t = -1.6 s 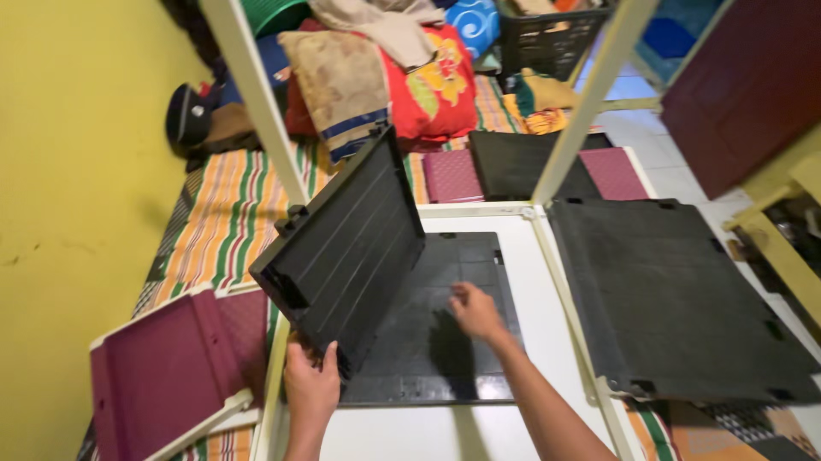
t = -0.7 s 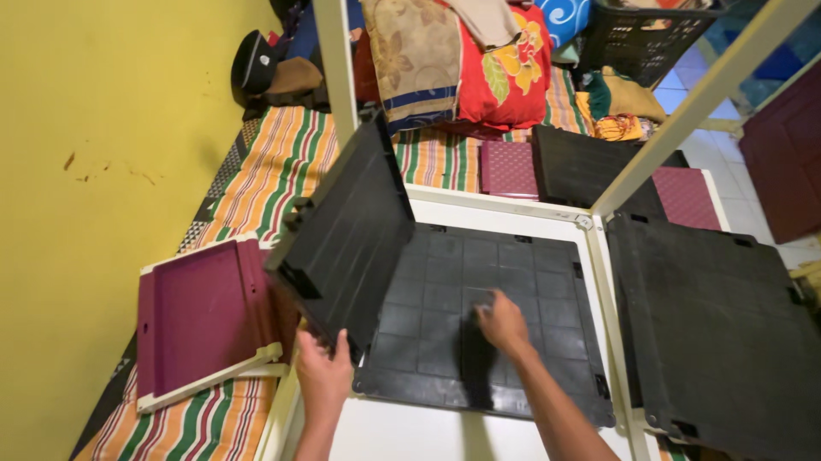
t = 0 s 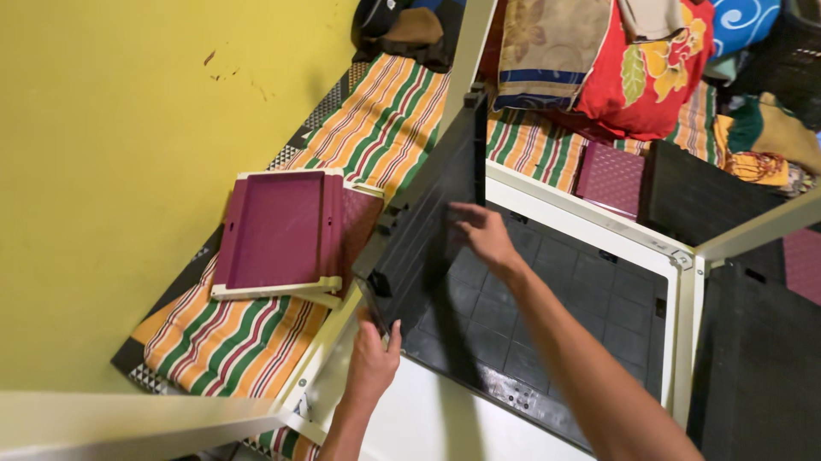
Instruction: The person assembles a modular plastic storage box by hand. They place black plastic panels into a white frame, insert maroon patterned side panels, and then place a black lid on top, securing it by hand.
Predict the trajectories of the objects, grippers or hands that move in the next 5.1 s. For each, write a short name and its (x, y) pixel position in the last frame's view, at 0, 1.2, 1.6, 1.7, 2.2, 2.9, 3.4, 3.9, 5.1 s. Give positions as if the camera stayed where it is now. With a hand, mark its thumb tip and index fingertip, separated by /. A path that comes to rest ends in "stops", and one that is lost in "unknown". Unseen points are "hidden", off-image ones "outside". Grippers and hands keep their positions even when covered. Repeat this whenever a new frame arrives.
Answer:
black ribbed plastic side panel: (430, 218) (466, 231) (476, 245) (479, 245) (469, 233) (504, 240) (465, 200) (678, 293) (778, 399)
left hand: (399, 328)/(378, 333) (420, 351)/(403, 320) (434, 361)/(420, 313) (433, 360)/(418, 323) (416, 339)/(403, 312) (399, 290)/(371, 274) (465, 277)/(454, 267) (702, 423)/(701, 373) (577, 404)/(586, 404)
right hand: (460, 224)/(451, 206) (505, 200)/(478, 187) (502, 218)/(494, 199) (504, 216)/(492, 200) (539, 220)/(523, 208) (610, 247)/(573, 245) (520, 298)/(522, 261) (618, 385)/(619, 376) outside

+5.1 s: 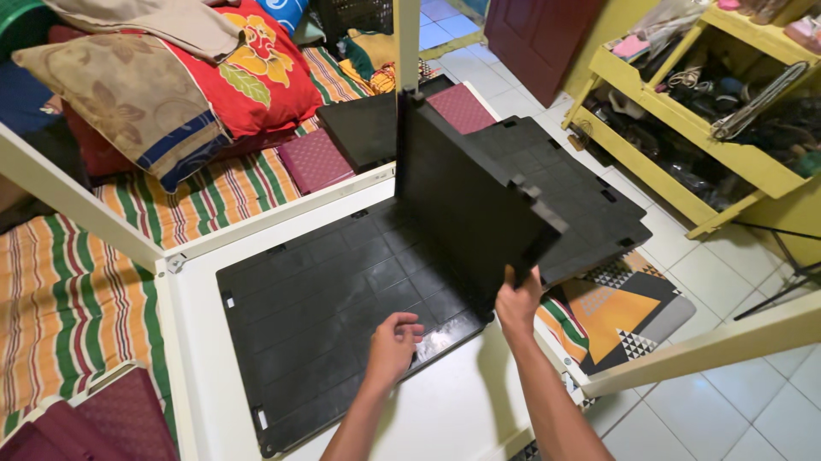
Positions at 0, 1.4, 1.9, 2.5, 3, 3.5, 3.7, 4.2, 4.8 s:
black ribbed plastic side panel: (468, 205) (482, 210) (478, 213) (486, 201) (340, 225) (214, 303) (188, 318) (191, 303) (173, 310)
left hand: (410, 325)/(415, 318) (406, 316)/(414, 305) (417, 314)/(424, 304) (405, 312)/(412, 302) (251, 309)/(190, 310) (218, 408)/(203, 419) (224, 419)/(216, 435) (240, 411)/(241, 426) (244, 407)/(245, 425)
right hand: (508, 268)/(515, 259) (521, 277)/(529, 263) (516, 294)/(530, 266) (518, 271)/(533, 263) (433, 219)/(434, 224) (260, 226)/(254, 186) (215, 256)/(209, 211) (208, 328)/(195, 297) (217, 356)/(206, 329)

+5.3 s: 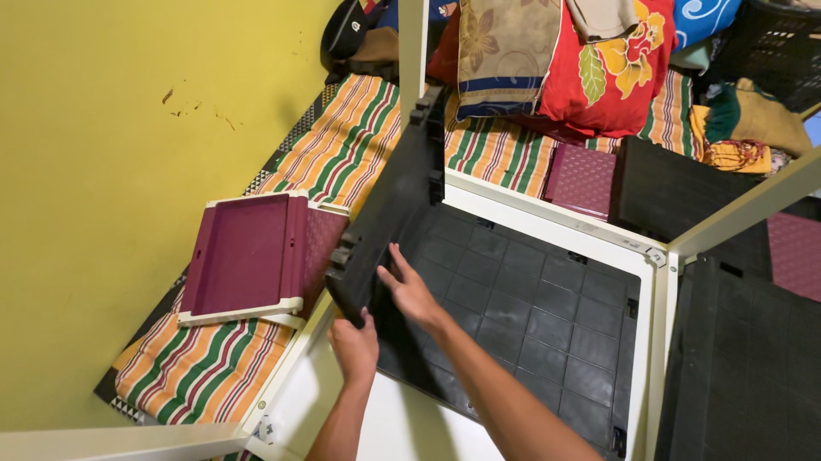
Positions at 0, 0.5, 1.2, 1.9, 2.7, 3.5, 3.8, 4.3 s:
black ribbed plastic side panel: (395, 211) (402, 216) (408, 204) (428, 209) (426, 234) (417, 248) (408, 246) (398, 257)
left hand: (368, 309)/(360, 325) (375, 312)/(364, 327) (377, 321)/(367, 312) (382, 322)/(374, 312) (362, 191)/(375, 188) (446, 256)/(441, 229) (445, 249)/(439, 224) (459, 259)/(438, 226)
right hand: (380, 268)/(392, 242) (445, 245)/(449, 241) (377, 297)/(394, 305) (392, 308)/(406, 298) (432, 229)/(440, 246) (444, 216)/(453, 230) (436, 207)/(452, 219) (447, 218)/(456, 229)

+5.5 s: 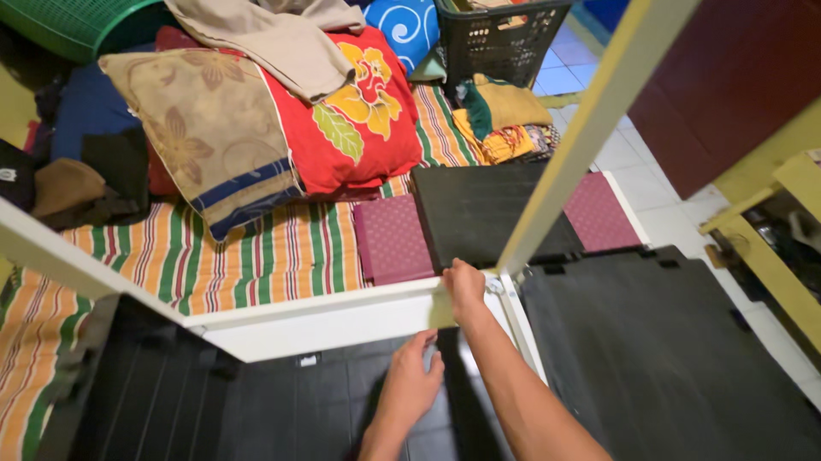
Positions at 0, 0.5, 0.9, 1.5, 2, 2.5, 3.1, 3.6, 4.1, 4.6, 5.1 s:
black ribbed plastic side panel: (494, 215) (482, 200) (464, 161) (317, 356) outside outside outside outside outside outside outside
left hand: (438, 356)/(432, 334) (408, 340)/(407, 324) (379, 343)/(378, 326) (280, 445)/(313, 399) outside outside outside outside outside outside outside
right hand: (455, 260)/(449, 265) (452, 229)/(448, 232) (429, 206)/(432, 201) (470, 399)/(447, 402) outside outside outside outside outside outside outside

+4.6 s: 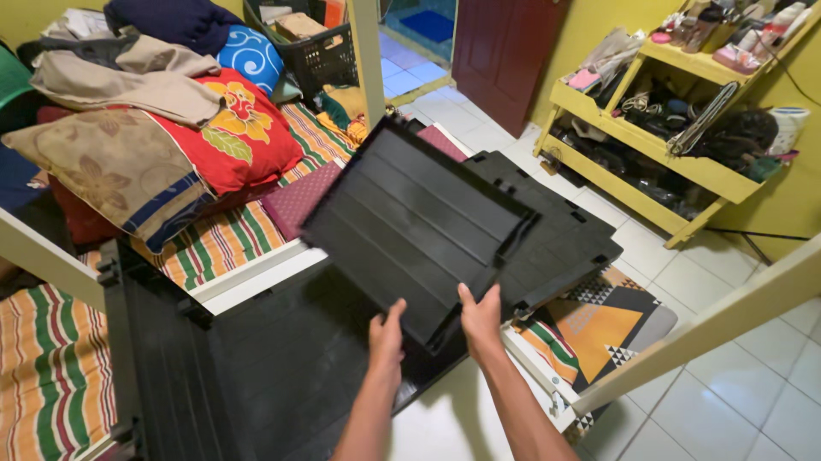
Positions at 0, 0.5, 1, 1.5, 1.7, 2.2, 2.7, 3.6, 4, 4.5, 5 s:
black ribbed plastic side panel: (417, 230) (376, 188) (399, 249) (435, 211) (444, 223) (429, 231) (437, 225) (426, 234) (420, 231) (434, 233) (437, 236)
left hand: (400, 307)/(391, 315) (327, 249)/(326, 232) (328, 226)/(345, 213) (383, 282)/(368, 252) (389, 324)/(384, 302) (393, 359)/(402, 339) (396, 369)/(403, 344) (394, 370)/(402, 347) (398, 368)/(400, 346) (411, 362)/(411, 342) (433, 342)/(439, 323)
right hand: (461, 285)/(482, 277) (440, 268)/(465, 265) (481, 257)/(491, 245) (488, 259)/(500, 253) (489, 265)/(500, 267) (479, 286)/(489, 271) (481, 291)/(493, 276) (472, 279)/(484, 273) (471, 285)/(483, 264) (478, 278)/(492, 266) (469, 296)/(479, 275)

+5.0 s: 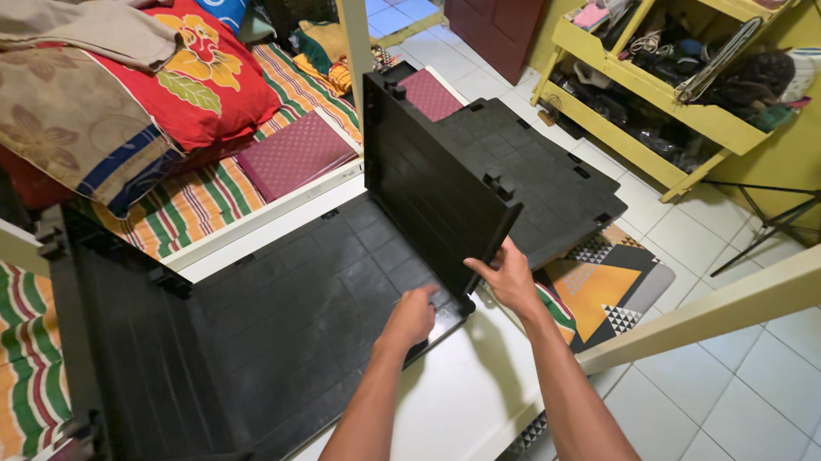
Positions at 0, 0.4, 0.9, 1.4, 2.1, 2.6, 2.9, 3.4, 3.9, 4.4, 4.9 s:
black ribbed plastic side panel: (434, 195) (438, 187) (411, 190) (378, 225) (366, 228) (457, 186) (424, 194) stops
left hand: (429, 307)/(435, 286) (447, 295)/(451, 276) (472, 275)/(470, 249) (459, 270)/(456, 271) (455, 275)/(457, 275) (436, 258)/(439, 259) (431, 277)/(425, 271) (448, 295)/(439, 263) (447, 298)/(443, 259) (444, 301)/(445, 261) (426, 288)/(444, 268)
right hand: (467, 260)/(479, 237) (472, 257)/(485, 239) (471, 263)/(472, 254) (446, 278)/(451, 266) (452, 275)/(450, 262) (475, 263)/(485, 252) (480, 268)/(484, 244) (475, 267)/(480, 254) (478, 264)/(476, 243) (482, 301)/(484, 300) (445, 311)/(452, 293)

